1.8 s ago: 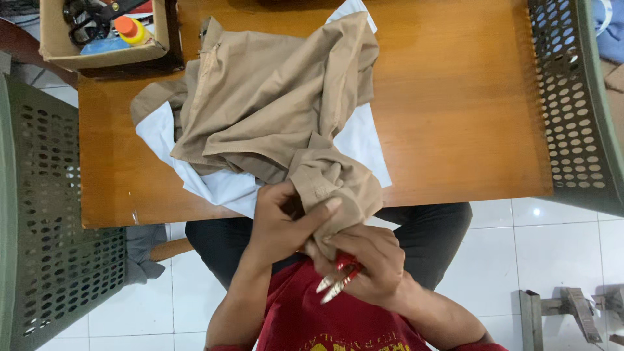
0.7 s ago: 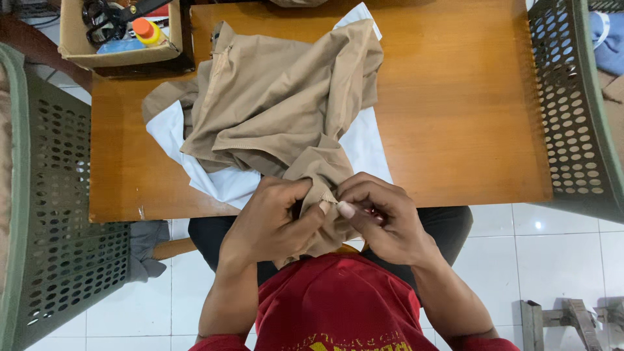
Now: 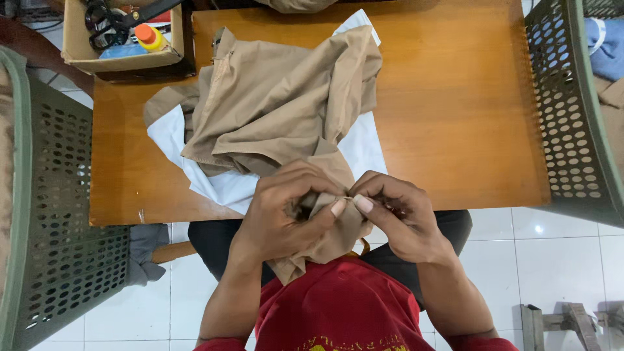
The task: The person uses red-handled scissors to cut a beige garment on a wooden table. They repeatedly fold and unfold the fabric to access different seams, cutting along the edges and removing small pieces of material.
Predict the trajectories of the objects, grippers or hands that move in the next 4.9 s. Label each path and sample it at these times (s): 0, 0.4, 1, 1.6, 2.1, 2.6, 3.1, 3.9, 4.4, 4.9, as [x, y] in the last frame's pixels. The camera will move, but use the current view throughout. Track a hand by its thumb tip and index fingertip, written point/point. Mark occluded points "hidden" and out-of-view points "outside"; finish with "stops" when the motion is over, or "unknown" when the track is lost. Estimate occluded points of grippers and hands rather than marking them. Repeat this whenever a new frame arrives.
red-handled thread snips: hidden hidden [405, 201] [391, 197] [386, 195] [374, 207] [374, 208] [372, 206] [380, 204] hidden
left hand: [342, 202]/[339, 195] [338, 208]/[342, 197] [349, 204]/[348, 198] [347, 198]/[350, 191] [346, 201]/[348, 197] [355, 214]/[361, 204] [353, 214]/[362, 206] [354, 211]/[358, 203] [354, 209]/[359, 201] [351, 207]/[350, 184]
right hand: [361, 200]/[356, 209] [360, 197]/[352, 206] [366, 210]/[373, 175] [356, 188]/[352, 188] [389, 186]/[365, 166] [376, 208]/[360, 192] [374, 209]/[358, 197] [371, 207]/[356, 197] [382, 203]/[364, 188] [368, 207]/[362, 208]

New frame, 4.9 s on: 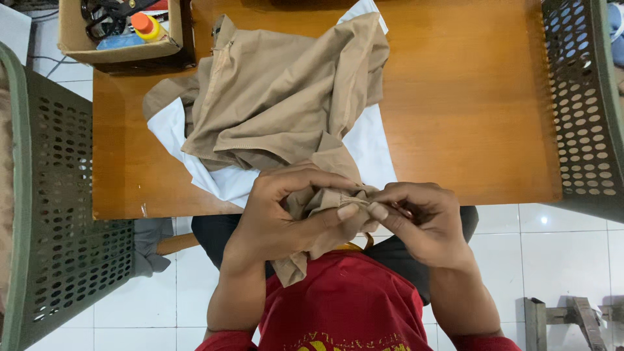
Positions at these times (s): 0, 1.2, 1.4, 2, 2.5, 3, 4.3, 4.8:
red-handled thread snips: hidden [408, 211] [405, 204] [399, 239] [389, 244] [411, 221] [402, 238] [395, 245]
left hand: [354, 209]/[354, 185] [346, 209]/[341, 182] [345, 204]/[338, 200] [359, 206]/[362, 218] [354, 200]/[362, 211] [343, 190]/[349, 206] [355, 198]/[360, 205] [356, 196]/[359, 206]
right hand: [373, 207]/[367, 208] [365, 197]/[364, 193] [372, 198]/[368, 205] [360, 211]/[361, 205] [362, 210]/[359, 213] [380, 189]/[368, 188] [373, 202]/[367, 199] [375, 220]/[360, 200]

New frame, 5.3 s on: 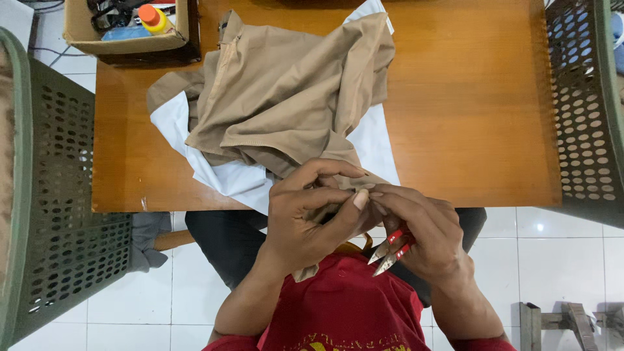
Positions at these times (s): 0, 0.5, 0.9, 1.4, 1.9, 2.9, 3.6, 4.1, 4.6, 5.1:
red-handled thread snips: [396, 246] [417, 243] [429, 212] [423, 227] [440, 222] [408, 236] [412, 233] [410, 237] [460, 209] [514, 184]
left hand: [364, 192]/[364, 204] [357, 190]/[359, 198] [362, 202]/[366, 195] [368, 205]/[365, 200] [350, 233]/[354, 223] [370, 239]/[375, 233] [367, 238]/[374, 227] [379, 223]/[373, 224] [353, 238]/[344, 191] [317, 231]/[302, 221]
right hand: [377, 209]/[371, 197] [387, 202]/[379, 200] [391, 202]/[393, 170] [380, 209]/[377, 202] [458, 241]/[426, 189] [411, 241]/[414, 222] [414, 233]/[416, 222] [373, 230]/[385, 207] [426, 205]/[433, 187] [476, 188]/[479, 170]

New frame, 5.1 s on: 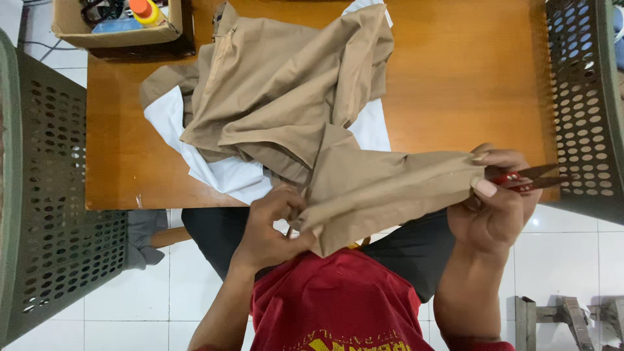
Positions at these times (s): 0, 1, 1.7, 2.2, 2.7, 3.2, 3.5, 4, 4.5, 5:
red-handled thread snips: [517, 180] [507, 159] [398, 254] [415, 255] [414, 270] [429, 276] [424, 267] [427, 247] [448, 254] [431, 251]
left hand: [317, 228]/[301, 219] [339, 200]/[340, 201] [348, 201]/[341, 218] [356, 209]/[360, 197] [363, 214]/[365, 205] [364, 234]/[373, 224] [360, 245]/[366, 228] [362, 243]/[370, 242] [365, 239]/[370, 230] [362, 222]/[365, 209]
right hand: [478, 184]/[481, 166] [464, 158]/[462, 137] [375, 224]/[373, 215] [383, 213]/[394, 214] [370, 235]/[390, 225] [382, 245]/[386, 233] [373, 250]/[376, 241] [385, 231]/[387, 241] [402, 239]/[396, 229] [388, 237]/[395, 211]

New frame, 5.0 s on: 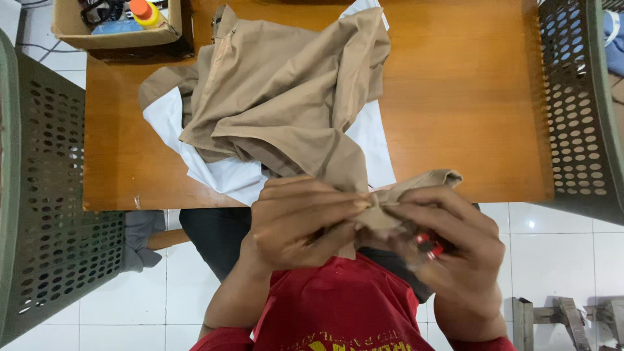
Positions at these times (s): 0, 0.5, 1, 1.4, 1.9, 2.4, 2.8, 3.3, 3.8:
beige trousers: [295, 110] [294, 110] [289, 121] [276, 117] [295, 111] [317, 103] [316, 111] [310, 105] [311, 105]
red-handled thread snips: [427, 247] [480, 193] [523, 186] [381, 172] [428, 161] [508, 125] [479, 180] [402, 185] [493, 184]
left hand: [359, 217]/[362, 204] [342, 209]/[332, 182] [255, 172]/[252, 159] [180, 137]/[169, 124] [288, 108]/[274, 97] [336, 203]/[328, 205] [331, 183]/[315, 193] [239, 52]/[239, 52] [366, 212]/[352, 200]
right hand: [385, 233]/[392, 208] [446, 157]/[450, 156] [495, 167]/[484, 173] [350, 181]/[374, 188] [368, 160]/[389, 150] [490, 100]/[494, 121] [462, 151]/[466, 154] [354, 212]/[393, 199] [441, 188]/[459, 204]

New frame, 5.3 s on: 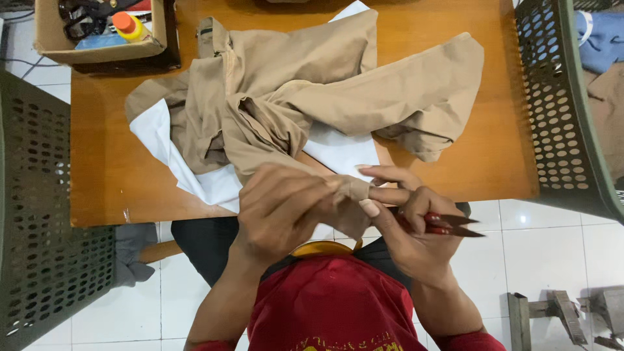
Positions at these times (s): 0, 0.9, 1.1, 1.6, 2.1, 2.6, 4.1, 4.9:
beige trousers: [293, 112] [297, 125] [298, 125] [301, 123] [296, 119] [298, 114] [299, 103] [301, 102]
red-handled thread snips: [442, 225] [484, 195] [489, 209] [495, 217] [466, 156] [453, 137] [412, 168] [390, 200]
left hand: [337, 196]/[332, 193] [243, 238]/[243, 237] [240, 234]/[243, 232] [242, 224]/[241, 220] [246, 149]/[252, 154] [231, 143]/[239, 148] [258, 107]/[270, 114] [255, 106]/[268, 112]
right hand: [368, 201]/[413, 232] [437, 160]/[453, 196] [444, 159]/[458, 205] [448, 161]/[464, 212] [415, 154]/[430, 172] [418, 160]/[439, 164] [353, 174]/[400, 186] [333, 171]/[375, 204]

